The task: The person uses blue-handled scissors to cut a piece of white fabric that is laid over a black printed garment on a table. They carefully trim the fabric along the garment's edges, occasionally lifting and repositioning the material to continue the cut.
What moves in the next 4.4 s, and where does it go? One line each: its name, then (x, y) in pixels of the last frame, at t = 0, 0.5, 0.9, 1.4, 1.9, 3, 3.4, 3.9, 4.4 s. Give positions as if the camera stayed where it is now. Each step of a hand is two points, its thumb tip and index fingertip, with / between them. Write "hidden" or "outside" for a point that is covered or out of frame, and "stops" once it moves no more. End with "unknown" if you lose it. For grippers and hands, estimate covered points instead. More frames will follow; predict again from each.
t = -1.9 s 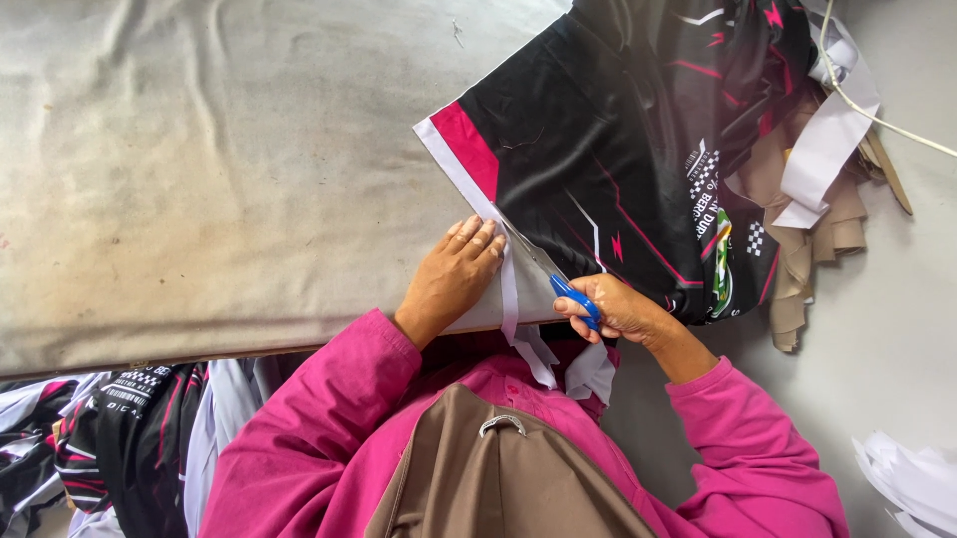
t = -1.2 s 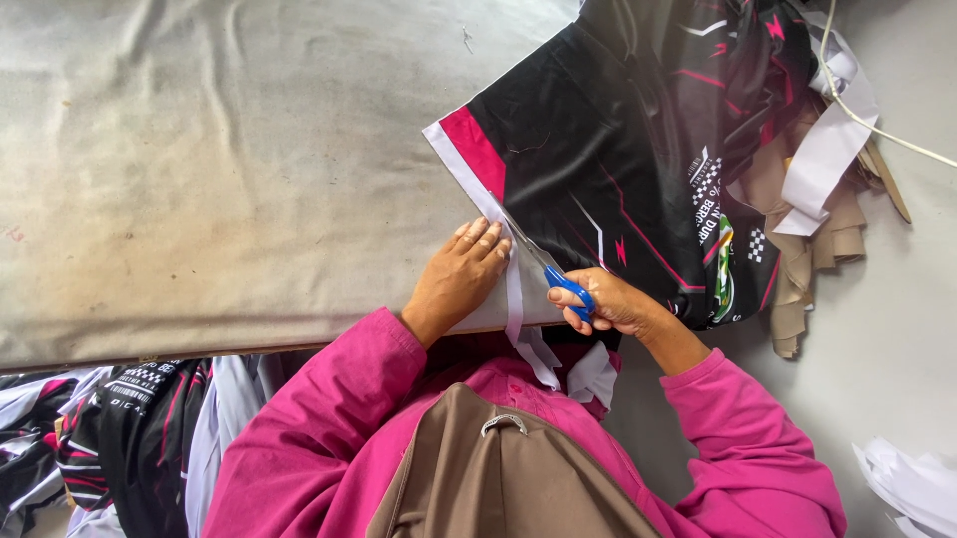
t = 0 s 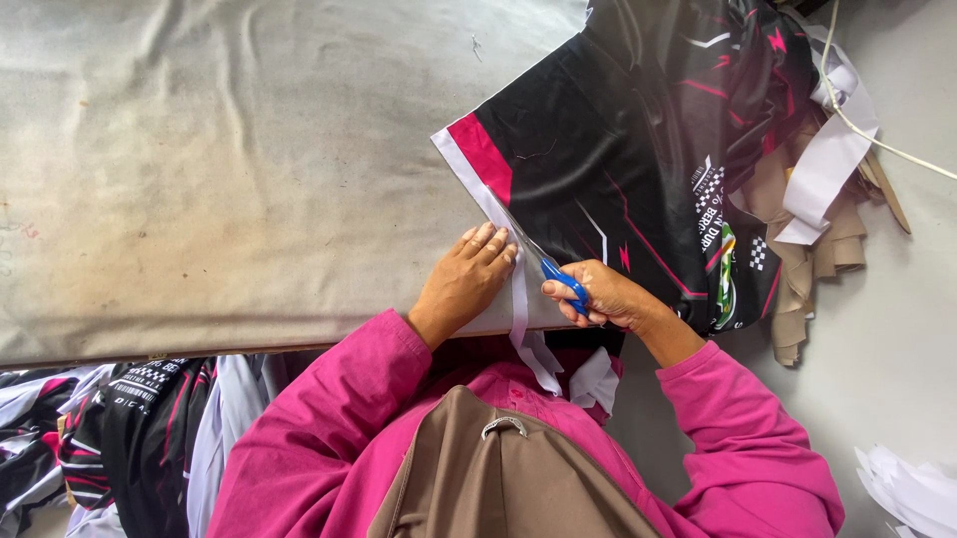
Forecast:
blue-handled scissors: (546, 265) (538, 256) (533, 247) (531, 242) (524, 233) (510, 214) (503, 205) (633, 280) (720, 440)
narrow white fabric strip: (517, 256) (517, 255) (517, 253) (519, 256) (519, 257) (520, 263) (517, 259) (536, 348) (546, 353)
left hand: (510, 266)/(519, 247) (510, 267)/(518, 248) (509, 266)/(518, 249) (509, 266)/(518, 249) (508, 265)/(516, 250) (508, 264)/(516, 247) (510, 266)/(518, 249) (543, 342)/(548, 339) (547, 200)/(541, 193)
right hand: (540, 285)/(556, 298) (533, 273)/(546, 286) (525, 261)/(538, 275) (523, 261)/(540, 273) (520, 250)/(534, 262) (503, 232)/(520, 244) (492, 221)/(512, 234) (600, 312)/(612, 324) (686, 446)/(676, 455)

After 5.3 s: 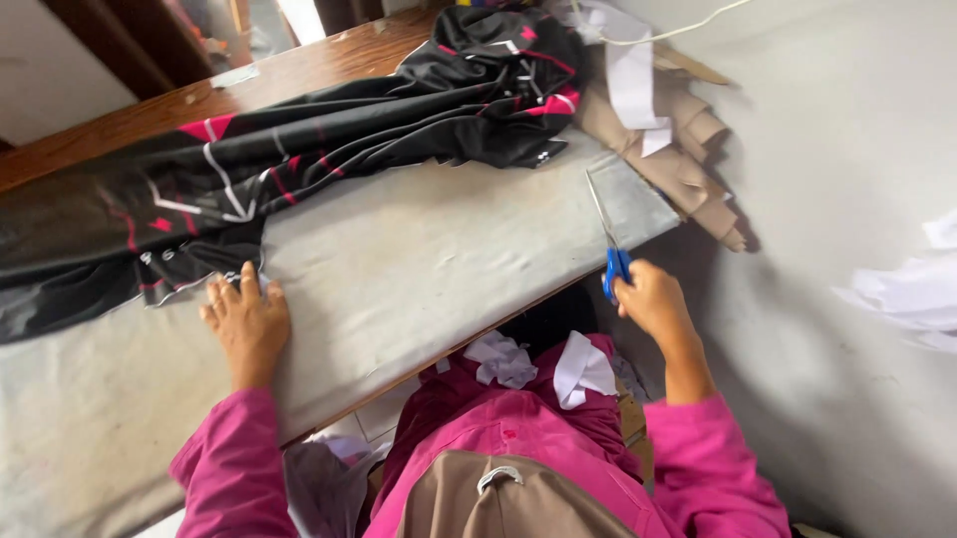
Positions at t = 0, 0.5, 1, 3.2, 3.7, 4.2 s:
blue-handled scissors: (615, 251) (654, 217) (630, 194) stops
black and pink printed garment: (262, 179) (275, 166) (267, 170) (306, 313) (245, 230) (122, 83)
right hand: (614, 281)/(622, 292) (596, 187)/(589, 188) (453, 208)/(449, 191) (624, 290)/(619, 262) outside/(525, 15) outside

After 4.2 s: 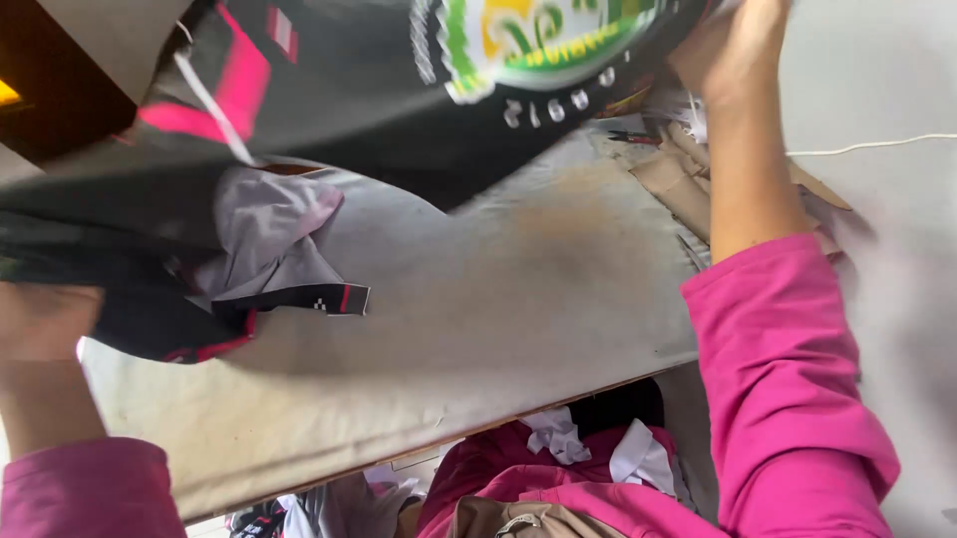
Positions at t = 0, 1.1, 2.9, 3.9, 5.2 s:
black and pink printed garment: (292, 127) (386, 222) (373, 255) (365, 280) (441, 244)
right hand: outside (482, 211)/(487, 198) (572, 257)/(574, 249) (583, 189)/(579, 197) (598, 313)/(595, 316)

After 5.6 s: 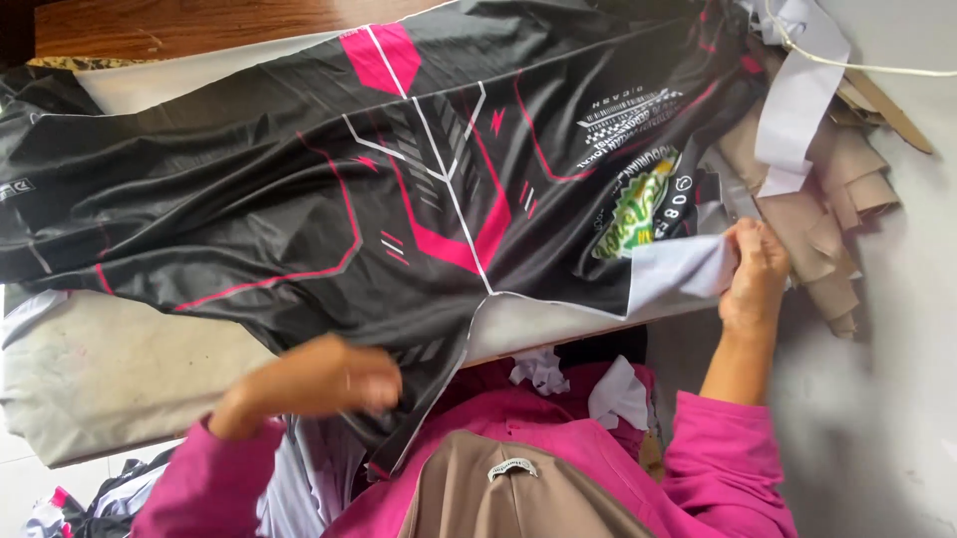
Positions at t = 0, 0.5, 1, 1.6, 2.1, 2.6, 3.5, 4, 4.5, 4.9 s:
blue-handled scissors: (750, 251) (750, 251) (750, 251) (750, 251) (750, 251) (750, 251) (766, 326) (712, 320) (771, 351) (768, 382)
black and pink printed garment: (426, 187) (435, 171) (440, 174) (434, 159) (446, 181) (451, 189) (429, 201) (426, 207) (419, 205) (417, 207)
left hand: (394, 383)/(392, 373) (325, 92)/(306, 78) (294, 35)/(293, 40) (424, 260)/(405, 208) (381, 339)/(366, 316) (368, 343)/(362, 331) (365, 344)/(357, 332) (323, 357)/(308, 342) (310, 407)/(312, 382) (269, 428)/(274, 408)
right hand: (741, 219)/(729, 230) (589, 64)/(594, 51) (578, 3)/outside (576, 224)/(584, 186) (700, 264)/(714, 259) (705, 269)/(707, 275) (731, 331)/(737, 329) (665, 330)/(683, 334) (710, 359)/(730, 358) (705, 387)/(727, 387)

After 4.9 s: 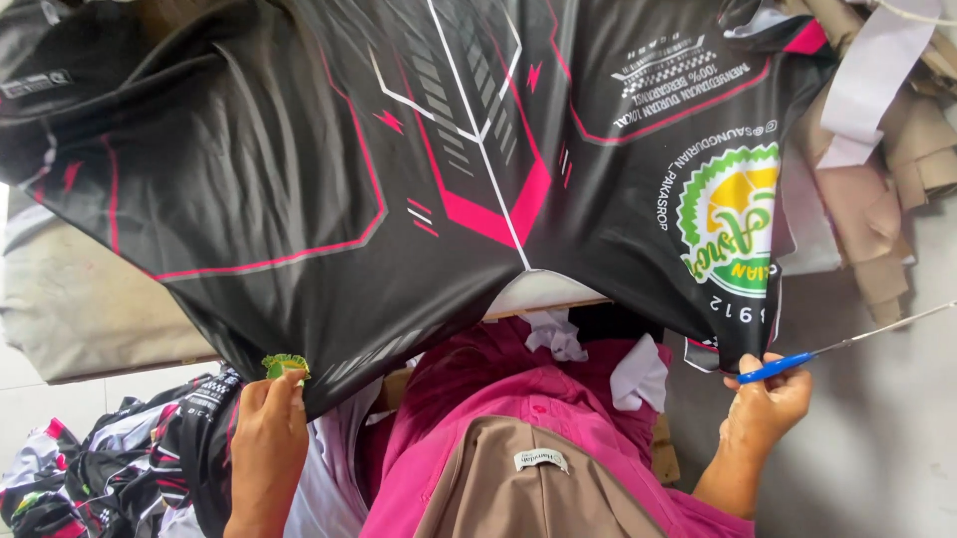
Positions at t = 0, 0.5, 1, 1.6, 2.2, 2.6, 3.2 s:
blue-handled scissors: (815, 356) (622, 341) (542, 331) (535, 338) (536, 337) (539, 328) (549, 335)
black and pink printed garment: (449, 164) (467, 149) (473, 164) (462, 169) stops
left hand: (296, 395)/(300, 374) (473, 189)/(471, 164) (408, 93)/(392, 67) (427, 104)/(416, 88) (481, 164)/(485, 121) (440, 113)/(427, 77) (440, 111)/(422, 75)
right hand: (745, 359)/(767, 361) (615, 390)/(608, 383) (545, 365)/(543, 383) (530, 369)/(535, 383) (528, 371)/(534, 381) (535, 366)/(544, 373) (546, 372)/(557, 381)

